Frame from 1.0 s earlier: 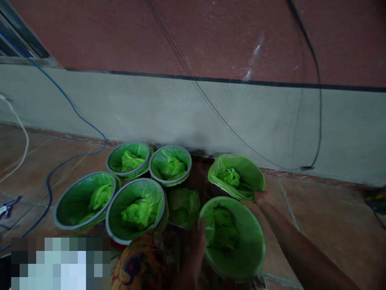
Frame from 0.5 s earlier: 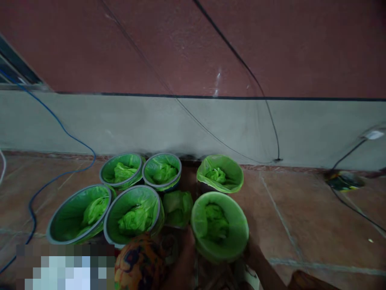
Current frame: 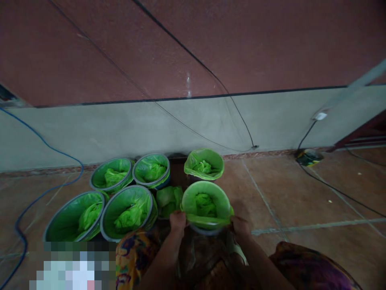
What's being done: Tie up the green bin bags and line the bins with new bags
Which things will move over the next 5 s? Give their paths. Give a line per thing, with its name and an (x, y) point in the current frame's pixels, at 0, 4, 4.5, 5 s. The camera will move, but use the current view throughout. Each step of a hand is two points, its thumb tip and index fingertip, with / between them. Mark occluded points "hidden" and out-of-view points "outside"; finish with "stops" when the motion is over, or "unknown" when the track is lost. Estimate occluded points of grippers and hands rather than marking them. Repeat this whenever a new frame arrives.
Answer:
green bin bag with white drawstring: (206, 206) (209, 203) (208, 198) (212, 203)
left hand: (185, 210)/(186, 209) (199, 189)/(200, 196) (189, 175)/(190, 180) (198, 196)/(197, 186)

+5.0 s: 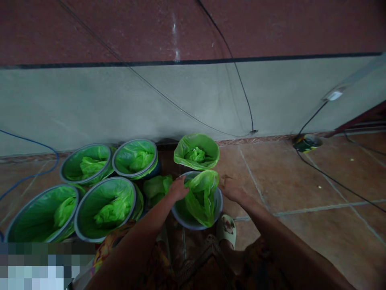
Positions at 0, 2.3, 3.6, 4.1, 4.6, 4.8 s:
green bin bag with white drawstring: (203, 197) (199, 195) (194, 205) (198, 202) (197, 211) (196, 203)
left hand: (188, 190)/(187, 177) (181, 180)/(182, 183) (203, 171)/(207, 161) (205, 181)/(208, 186) unknown

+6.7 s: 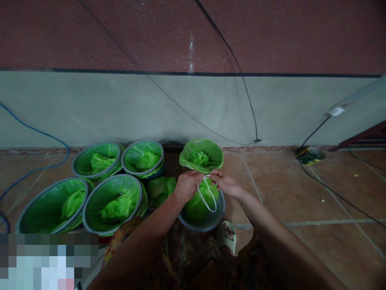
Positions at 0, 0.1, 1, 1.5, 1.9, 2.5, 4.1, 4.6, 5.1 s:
left hand: (204, 178)/(204, 180) (200, 181)/(199, 184) (207, 189)/(206, 190) (206, 180)/(205, 184) (204, 179)/(202, 180) (198, 182)/(203, 182) (205, 192)/(207, 192) (201, 173)/(202, 178) (203, 183)/(203, 184)
right hand: (209, 177)/(208, 181) (214, 183)/(214, 187) (205, 183)/(214, 191) (206, 169)/(203, 180) (205, 171)/(204, 179) (207, 183)/(207, 188) (203, 184)/(200, 181) (203, 184)/(202, 188) (204, 174)/(204, 167)

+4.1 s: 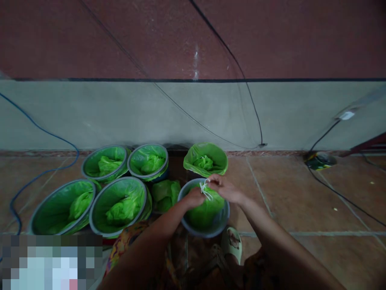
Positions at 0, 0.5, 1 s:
left hand: (210, 196)/(212, 197) (206, 177)/(207, 182) (208, 188)/(208, 189)
right hand: (207, 188)/(204, 185) (208, 188)/(206, 192) (209, 178)/(208, 172)

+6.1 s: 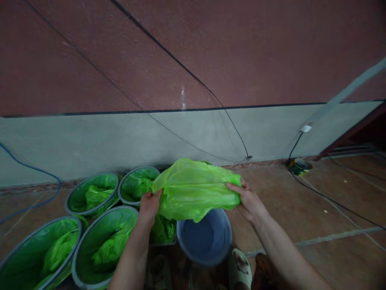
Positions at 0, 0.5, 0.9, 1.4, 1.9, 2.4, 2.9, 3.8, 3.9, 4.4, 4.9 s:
flat green bin bag: (196, 190) (206, 186) (211, 188) (215, 186) (205, 200) (207, 204) (209, 196) (193, 193) (196, 193) (202, 192) (204, 191)
left hand: (165, 190)/(165, 190) (176, 191)/(169, 184) (203, 200)/(204, 191) (185, 192)/(186, 185) (202, 203)/(205, 194) (210, 209)/(209, 195) (182, 191)/(187, 184) (167, 190)/(171, 181) (179, 193)/(182, 182) (189, 197)/(191, 184) (196, 204)/(202, 198)
right hand: (226, 185)/(225, 180) (233, 180)/(233, 177) (224, 184)/(224, 179) (256, 177)/(259, 169) (214, 204)/(210, 199) (223, 198)/(219, 198) (236, 193)/(229, 189) (212, 211)/(212, 194) (206, 211)/(207, 194) (216, 203)/(209, 196) (218, 199)/(209, 196)

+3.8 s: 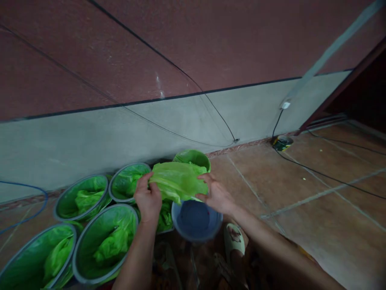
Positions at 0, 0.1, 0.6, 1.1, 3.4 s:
flat green bin bag: (179, 181) (180, 181) (186, 179) (187, 177) (212, 173)
left hand: (151, 183)/(155, 173) (164, 183)/(166, 173) (174, 186)/(175, 173) (182, 190)/(186, 184) (166, 187)/(162, 187)
right hand: (198, 195)/(197, 179) (192, 195)/(191, 180) (200, 187)/(193, 181) (201, 182)/(192, 181) (264, 160)/(263, 155)

